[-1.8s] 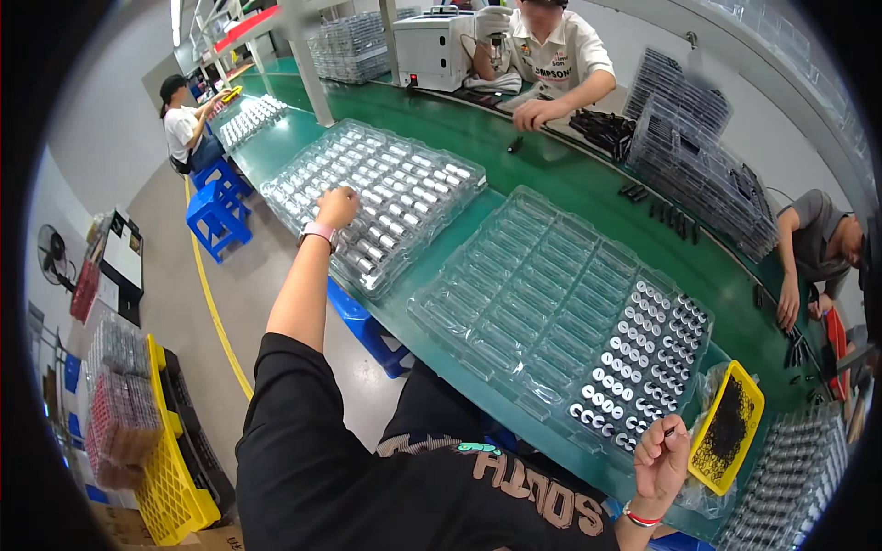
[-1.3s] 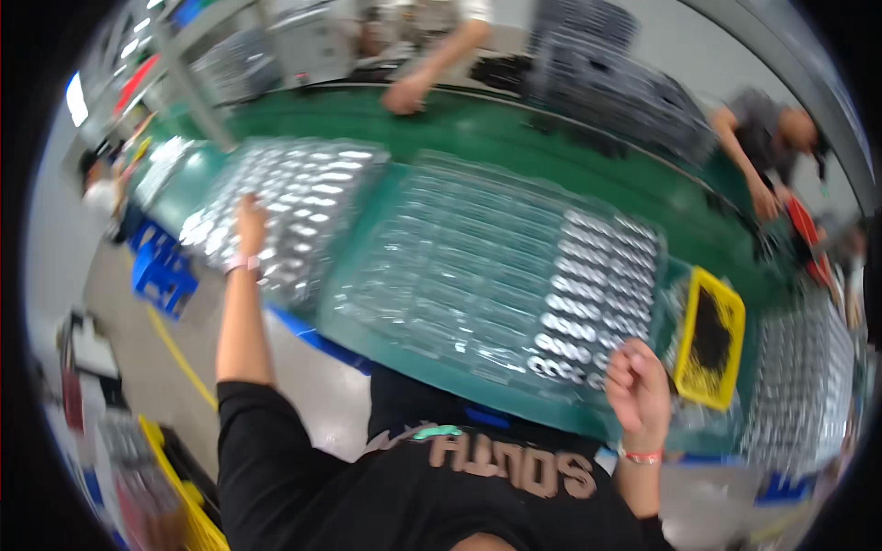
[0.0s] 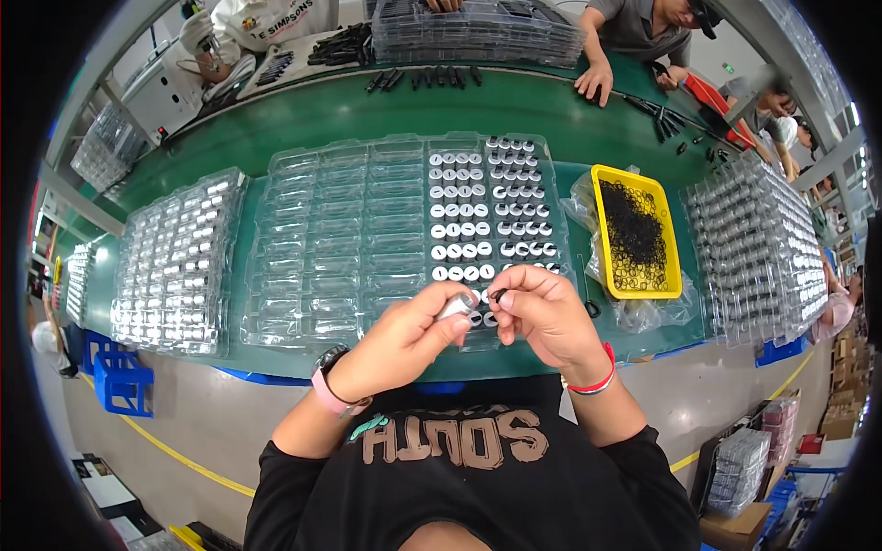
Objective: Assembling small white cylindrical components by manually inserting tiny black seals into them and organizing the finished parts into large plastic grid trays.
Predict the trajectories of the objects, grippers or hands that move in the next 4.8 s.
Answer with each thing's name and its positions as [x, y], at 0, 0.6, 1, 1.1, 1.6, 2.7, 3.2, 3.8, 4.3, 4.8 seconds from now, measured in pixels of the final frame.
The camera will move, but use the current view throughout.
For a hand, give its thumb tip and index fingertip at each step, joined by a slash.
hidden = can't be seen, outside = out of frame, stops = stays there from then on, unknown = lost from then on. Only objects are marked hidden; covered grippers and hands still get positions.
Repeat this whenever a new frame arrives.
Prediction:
small silver-white cylinder: [456, 306] [466, 311] [484, 337] [479, 331] [467, 313] [460, 313] [464, 140] [471, 144] stops
small silver-white cylinder: hidden hidden hidden hidden hidden [443, 360] [455, 285] [470, 201] [487, 311] [492, 326]
bunch of tiny black seals: [498, 296] [483, 316] [488, 312] [488, 312] [489, 312] [492, 314] [564, 307] [554, 289] [510, 316] [505, 326]
left hand: [463, 323]/[468, 298] [476, 327]/[475, 300] [489, 346]/[476, 322] [488, 341]/[475, 316] [478, 327]/[477, 314] [451, 294]/[474, 317] [462, 143]/[455, 140] [481, 211]/[491, 192] [495, 328]/[500, 304] [502, 342]/[496, 320]
right hand: [501, 297]/[492, 289] [489, 319]/[481, 317] [498, 314]/[496, 318] [494, 329]/[493, 331] [496, 316]/[495, 312] [499, 316]/[496, 310] [567, 305]/[563, 298] [557, 288]/[551, 281] [516, 318]/[511, 314] [512, 333]/[512, 329]

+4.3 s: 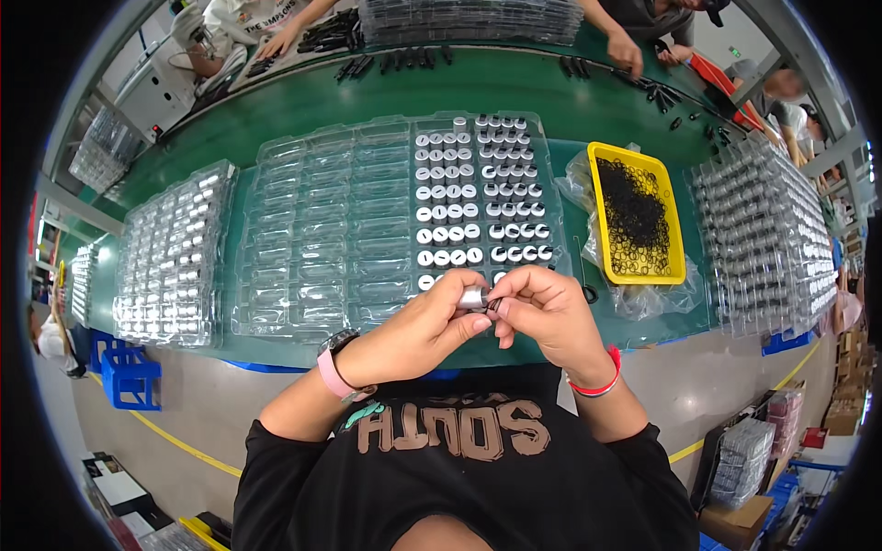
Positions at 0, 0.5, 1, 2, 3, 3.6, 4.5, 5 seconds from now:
small silver-white cylinder: [471, 298] [477, 313] [470, 293] [403, 124] hidden hidden [451, 123] [451, 123]
small silver-white cylinder: hidden hidden hidden hidden hidden hidden [449, 308] [471, 336]
bunch of tiny black seals: [495, 303] [490, 314] [503, 302] hidden hidden hidden [460, 314] hidden
left hand: [478, 315]/[486, 290] [486, 330]/[481, 306] [466, 293]/[475, 310] [381, 138]/[382, 129] [175, 256]/[172, 257] [181, 250]/[179, 252] [457, 333]/[451, 302] [472, 347]/[460, 319]
right hand: [501, 305]/[496, 300] [497, 321]/[497, 316] [505, 311]/[506, 312] [573, 293]/[574, 290] unknown

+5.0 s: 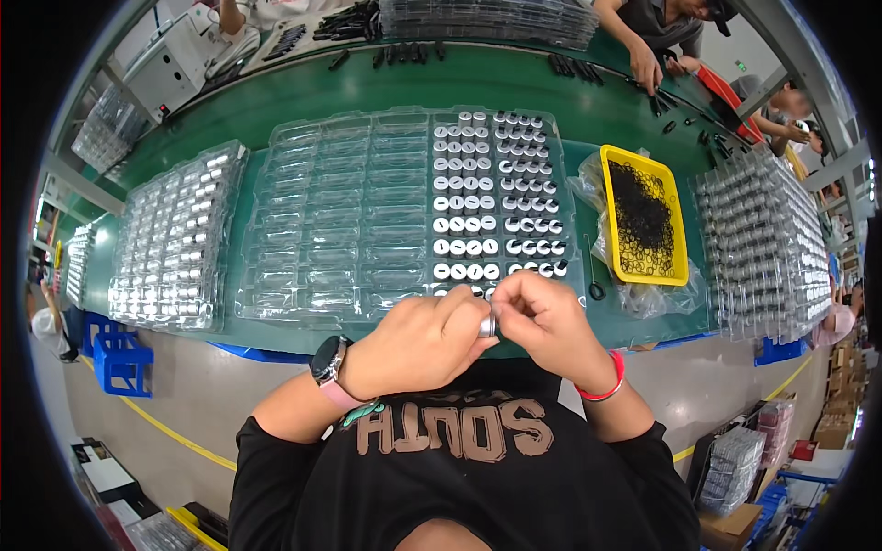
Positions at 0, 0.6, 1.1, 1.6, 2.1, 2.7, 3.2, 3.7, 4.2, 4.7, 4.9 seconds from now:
small silver-white cylinder: [487, 325] [448, 165] [446, 114] stops
small silver-white cylinder: hidden hidden hidden [479, 117] [467, 230] [475, 274] [490, 292] [478, 291] [478, 291] [477, 300] [478, 300]
bunch of tiny black seals: hidden hidden hidden hidden [654, 207] [656, 220] [556, 265] [500, 297] [498, 300] [483, 305] [482, 307]
left hand: [489, 336]/[477, 307] [442, 171]/[447, 171] [443, 122]/[443, 113] [416, 110]/[425, 99] [382, 250]/[393, 221] [417, 293]/[428, 259] [471, 307]/[485, 279] [477, 308]/[480, 285] [477, 313]/[476, 290] [479, 326]/[477, 295] [479, 326]/[476, 298]
right hand: [502, 309]/[503, 311] [601, 282]/[600, 277] [684, 252]/[683, 248] [646, 211]/[644, 208] [654, 216]/[652, 214] [663, 218]/[662, 214] [561, 261]/[555, 252] [503, 297]/[495, 290] [502, 297]/[492, 293] [492, 310]/[488, 307] [491, 313]/[490, 310]

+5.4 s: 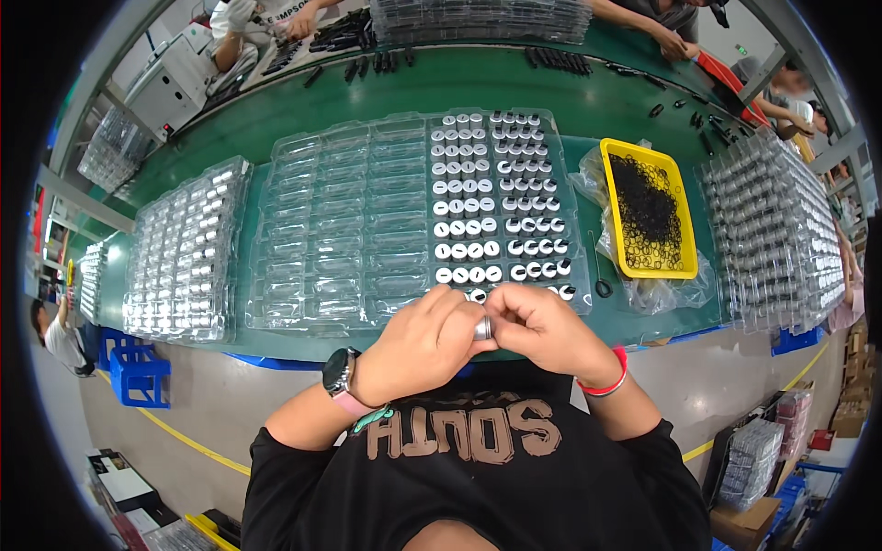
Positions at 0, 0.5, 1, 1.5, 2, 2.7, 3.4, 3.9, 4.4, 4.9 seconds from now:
small silver-white cylinder: [481, 328] [446, 254] [436, 119] hidden hidden hidden [434, 122] stops
small silver-white cylinder: hidden hidden hidden hidden hidden hidden [239, 301] [467, 293] [470, 308] [460, 298]
bunch of tiny black seals: [504, 300] [525, 290] [598, 289] hidden hidden [605, 249] [519, 262] [484, 294] [481, 308] [487, 297]
left hand: [491, 337]/[479, 311] [435, 238]/[461, 252] [431, 132]/[430, 123] [361, 157]/[358, 149] [197, 321]/[200, 325] [196, 320]/[193, 315] [225, 286]/[241, 280] [475, 314]/[474, 287] [481, 328]/[469, 301] [464, 305]/[458, 291]
right hand: [495, 324]/[493, 321] [529, 292]/[527, 288] [603, 296]/[604, 291] [616, 288]/[614, 283] [619, 266]/[615, 262] [611, 240]/[607, 235] [525, 259]/[516, 249] [493, 294]/[486, 289] [493, 303]/[489, 301] [502, 305]/[501, 303]

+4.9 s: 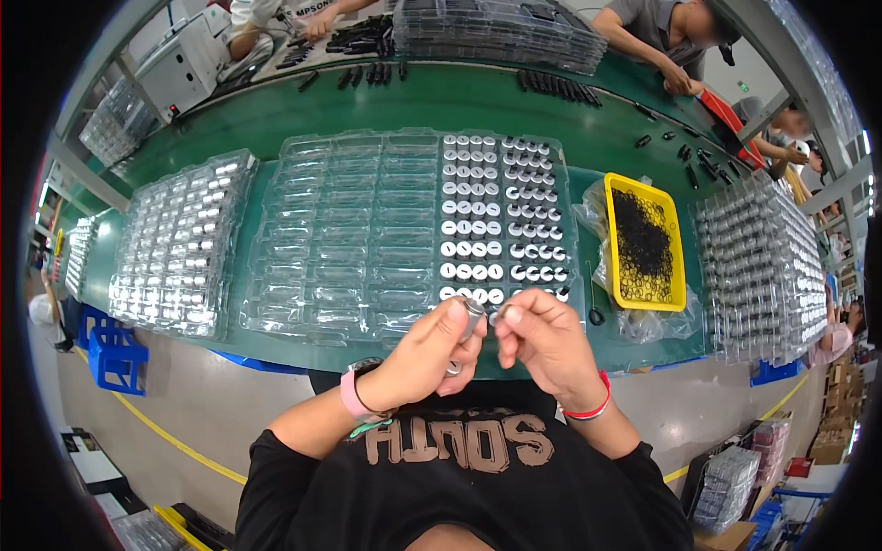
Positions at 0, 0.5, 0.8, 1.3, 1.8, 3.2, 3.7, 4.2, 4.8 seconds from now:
small silver-white cylinder: [470, 315] [412, 314] [428, 316] hidden hidden [421, 318] stops
small silver-white cylinder: [452, 368] [445, 343] [441, 327] [434, 300] [459, 332] [409, 319] stops
bunch of tiny black seals: [496, 317] [531, 311] [552, 308] [500, 311] [474, 335] hidden hidden hidden hidden
left hand: [476, 323]/[469, 308] [400, 321]/[405, 303] [412, 318]/[421, 304] [438, 308]/[449, 288] [470, 355]/[469, 324] [402, 330]/[406, 307] [180, 294]/[179, 296] [179, 303]/[177, 298] [191, 301]/[189, 304]
right hand: [509, 326]/[509, 323] [550, 306]/[551, 299] [555, 309]/[555, 299] [509, 314]/[505, 306] [483, 346]/[477, 338] [559, 302]/[552, 298] [603, 289]/[597, 287] [681, 268]/[683, 262] [664, 241]/[663, 238]

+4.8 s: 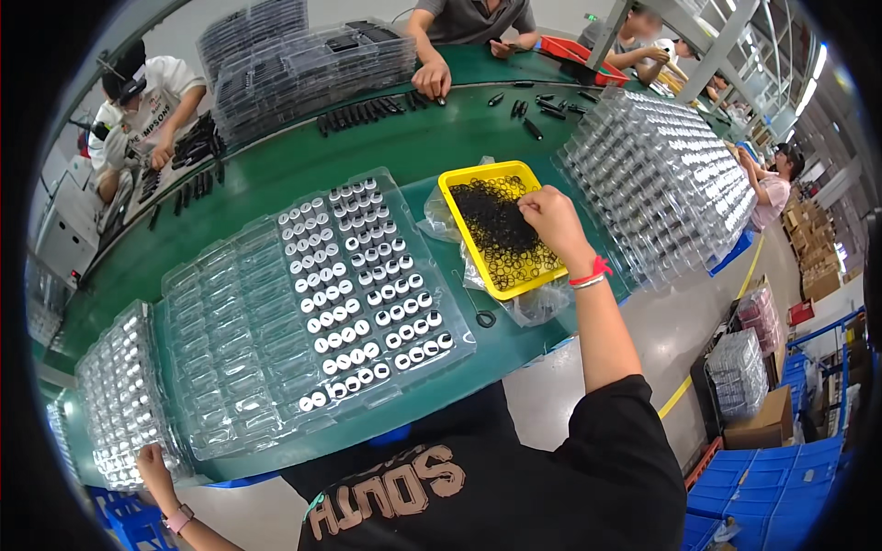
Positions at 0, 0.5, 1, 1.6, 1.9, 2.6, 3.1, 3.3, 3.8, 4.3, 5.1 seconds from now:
small silver-white cylinder: hidden hidden [155, 449] [254, 423] [329, 404] [344, 400] [360, 416] [327, 397] [343, 404] [354, 413] [299, 405]
small silver-white cylinder: hidden hidden hidden [258, 455] hidden hidden hidden [337, 448] hidden hidden hidden
bunch of tiny black seals: hidden hidden [529, 200] [486, 230] [391, 349] [363, 402] [360, 394] [359, 390] [353, 402] [365, 389] [383, 367]
left hand: [159, 453]/[160, 456] [144, 444]/[143, 439] [140, 447]/[144, 428] [237, 423]/[257, 392] [335, 419]/[336, 384] [357, 414]/[347, 388] [365, 417]/[345, 396] [339, 408]/[341, 394] [358, 416]/[343, 392] [364, 418]/[348, 401] [289, 414]/[288, 401]
right hand: [529, 211]/[527, 208] [513, 208]/[511, 202] [534, 202]/[529, 200] [491, 233]/[484, 225] [393, 344]/[383, 341] [374, 401]/[363, 402] [376, 403]/[371, 405] [364, 397]/[363, 397] [369, 408]/[367, 405] [370, 402]/[368, 401] [388, 367]/[374, 363]

